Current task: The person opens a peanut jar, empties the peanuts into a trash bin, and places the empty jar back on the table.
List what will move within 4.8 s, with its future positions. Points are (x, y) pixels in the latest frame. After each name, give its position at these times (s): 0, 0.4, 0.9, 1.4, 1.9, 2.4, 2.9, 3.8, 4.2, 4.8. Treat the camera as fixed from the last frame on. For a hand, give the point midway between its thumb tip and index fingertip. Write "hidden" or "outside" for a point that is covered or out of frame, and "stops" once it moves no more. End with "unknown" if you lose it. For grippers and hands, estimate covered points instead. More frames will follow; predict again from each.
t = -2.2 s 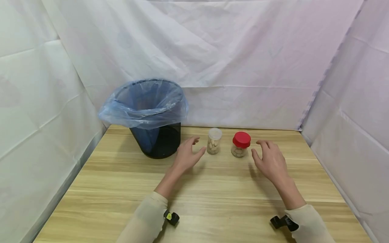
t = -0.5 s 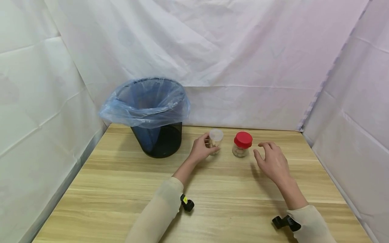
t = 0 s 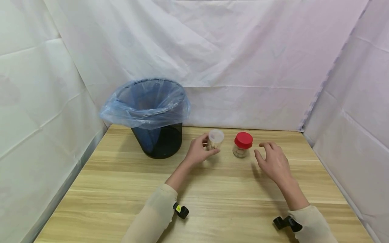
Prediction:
clear plastic peanut jar: (214, 143) (213, 144) (210, 144) (208, 145) (207, 147) (208, 147) (210, 150) (212, 153) stops
translucent round jar lid: (216, 136) (215, 136) (213, 137) (213, 137) (215, 139) (217, 141) (220, 144) (225, 149) stops
left hand: (217, 143) (216, 144) (214, 145) (213, 147) (211, 148) (212, 149) (213, 152) (216, 155) stops
right hand: (260, 149) (260, 150) (260, 149) (260, 148) (257, 147) (250, 145) (234, 141) (222, 147) stops

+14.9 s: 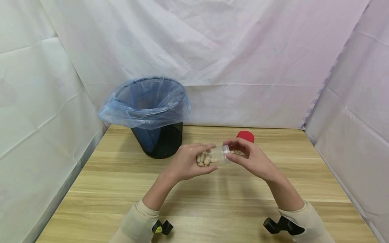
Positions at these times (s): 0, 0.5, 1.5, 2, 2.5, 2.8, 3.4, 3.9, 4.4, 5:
clear plastic peanut jar: (211, 157) (213, 157) (213, 157) (211, 157) (211, 157) (212, 157) (211, 157) (210, 154) (205, 149) (198, 147)
translucent round jar lid: (227, 154) (229, 155) (228, 155) (227, 155) (226, 154) (228, 155) (228, 154) (232, 149) (233, 147) (228, 149)
left hand: (217, 159) (217, 160) (217, 159) (216, 159) (216, 159) (217, 160) (216, 159) (214, 156) (209, 151) (203, 148)

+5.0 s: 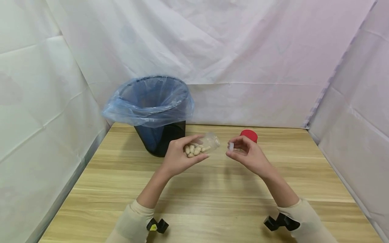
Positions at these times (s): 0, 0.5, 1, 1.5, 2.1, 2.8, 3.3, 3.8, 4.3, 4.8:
clear plastic peanut jar: (202, 146) (199, 143) (198, 143) (196, 142) (196, 141) (186, 138) (168, 136) (164, 131) (149, 110) (142, 95)
translucent round jar lid: (231, 148) (224, 152) (223, 156) (223, 157) stops
left hand: (206, 147) (201, 145) (201, 146) (200, 145) (200, 143) (190, 141) (173, 138) (168, 134) (152, 112) (144, 98)
right hand: (229, 148) (223, 153) (222, 155) (224, 158) (227, 158) (231, 156) (237, 158) stops

